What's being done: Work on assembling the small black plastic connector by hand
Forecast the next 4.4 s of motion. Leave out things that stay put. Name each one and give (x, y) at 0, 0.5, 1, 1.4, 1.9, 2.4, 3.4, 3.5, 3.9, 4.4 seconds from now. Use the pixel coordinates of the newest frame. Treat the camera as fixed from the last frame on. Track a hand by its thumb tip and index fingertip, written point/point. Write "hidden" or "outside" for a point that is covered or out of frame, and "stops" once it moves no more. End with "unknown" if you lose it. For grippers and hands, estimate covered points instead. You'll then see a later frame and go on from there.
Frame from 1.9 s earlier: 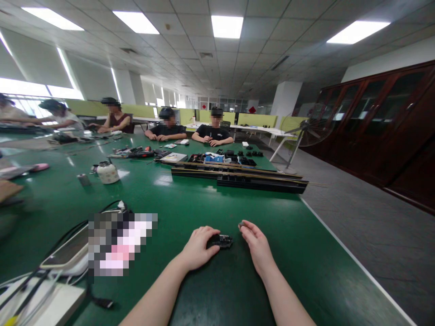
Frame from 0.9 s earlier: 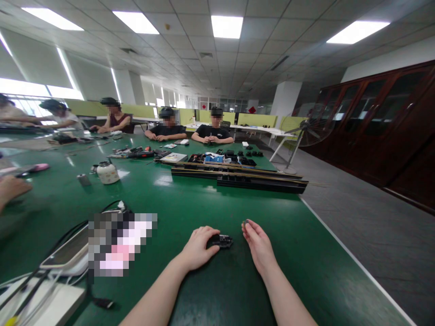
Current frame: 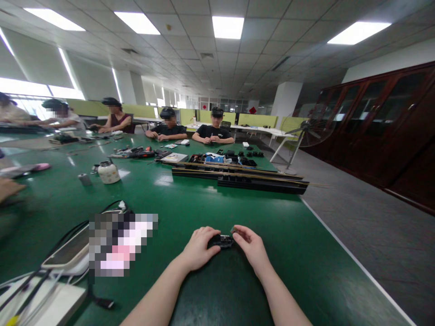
small grey wheel-like part: (233, 230) (224, 239) stops
left hand: (218, 248)/(222, 234) (218, 248)/(222, 234) (217, 247)/(222, 232) (218, 247)/(222, 232) (218, 247)/(222, 233) (218, 247)/(221, 233) (216, 242)/(222, 233) (216, 241)/(221, 233) (215, 238)/(221, 232) (220, 243)/(221, 232)
right hand: (233, 234)/(233, 227) (226, 247)/(223, 239) (229, 250)/(225, 232) (229, 250)/(226, 233) (229, 250)/(225, 236) (229, 250)/(225, 236) (228, 248)/(226, 236) (228, 247)/(226, 236) (227, 246)/(225, 236) (225, 247)/(223, 239)

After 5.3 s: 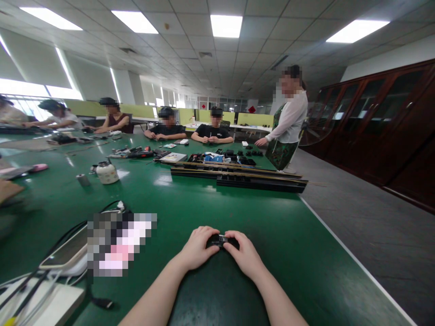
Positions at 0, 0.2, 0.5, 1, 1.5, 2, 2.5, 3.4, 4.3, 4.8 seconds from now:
small grey wheel-like part: (224, 239) (227, 235) (231, 231) (236, 226) (241, 223) (242, 222) (241, 223) (229, 232) (222, 241) (223, 240)
right hand: (226, 244)/(224, 237) (228, 239)/(227, 235) (230, 233)/(231, 228) (237, 227)/(237, 223) (243, 224)/(241, 221) (244, 223)/(243, 220) (242, 224)/(241, 221) (229, 234)/(229, 229) (224, 246)/(221, 239) (225, 248)/(222, 240)

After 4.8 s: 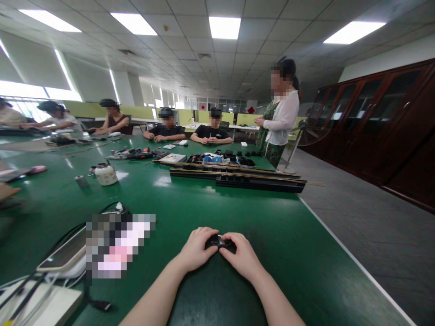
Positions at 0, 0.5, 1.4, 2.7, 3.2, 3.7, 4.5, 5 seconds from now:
right hand: (223, 249)/(220, 240) (223, 248)/(221, 237) (224, 248)/(222, 236) (225, 249)/(222, 238) (224, 249)/(221, 241) (224, 249)/(222, 243) (224, 248)/(221, 242) (227, 239)/(226, 234)

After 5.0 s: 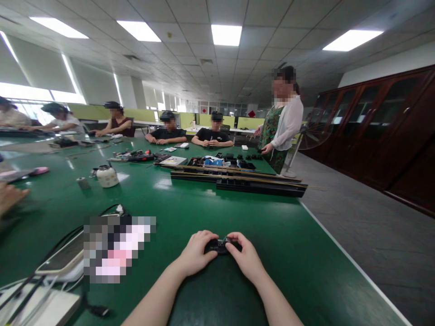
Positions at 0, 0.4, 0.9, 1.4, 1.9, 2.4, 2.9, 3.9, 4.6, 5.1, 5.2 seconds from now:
small grey wheel-like part: (226, 240) (231, 234) (237, 229) (242, 228) (245, 226) (247, 227) (245, 227) (223, 247) (223, 249) (221, 246) (221, 246)
right hand: (227, 244)/(226, 239) (230, 237)/(231, 231) (238, 230)/(239, 225) (244, 229)/(243, 225) (247, 227)/(245, 224) (249, 227)/(249, 225) (247, 228)/(247, 225) (224, 254)/(221, 247) (225, 255)/(221, 249) (226, 254)/(223, 241) (226, 254)/(223, 241)

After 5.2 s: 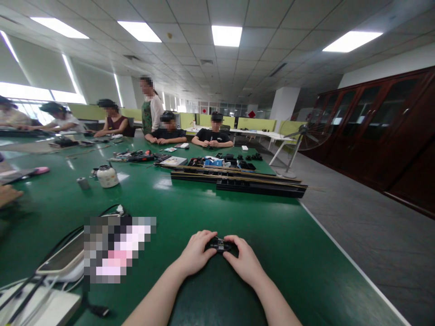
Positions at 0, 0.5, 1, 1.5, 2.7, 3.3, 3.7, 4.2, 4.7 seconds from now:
small grey wheel-like part: (221, 246) (221, 246) (221, 247) (221, 247) (223, 249) (227, 242) (234, 234) (240, 229) (247, 227)
right hand: (227, 254)/(223, 241) (227, 253)/(223, 241) (227, 253)/(223, 242) (227, 253)/(223, 242) (225, 256)/(221, 249) (227, 246)/(227, 241) (233, 236)/(235, 232) (242, 231)/(241, 227) (249, 228)/(248, 226)

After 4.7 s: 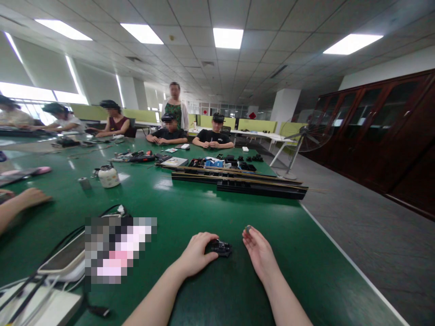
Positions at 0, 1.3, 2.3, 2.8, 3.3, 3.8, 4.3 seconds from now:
small grey wheel-like part: (248, 228) (251, 229) (240, 230) (226, 243) (223, 250) stops
right hand: (250, 229)/(249, 227) (252, 228)/(252, 227) (242, 232)/(241, 228) (227, 247)/(225, 241) (224, 256)/(220, 249) (225, 258)/(221, 244) (226, 258)/(221, 245)

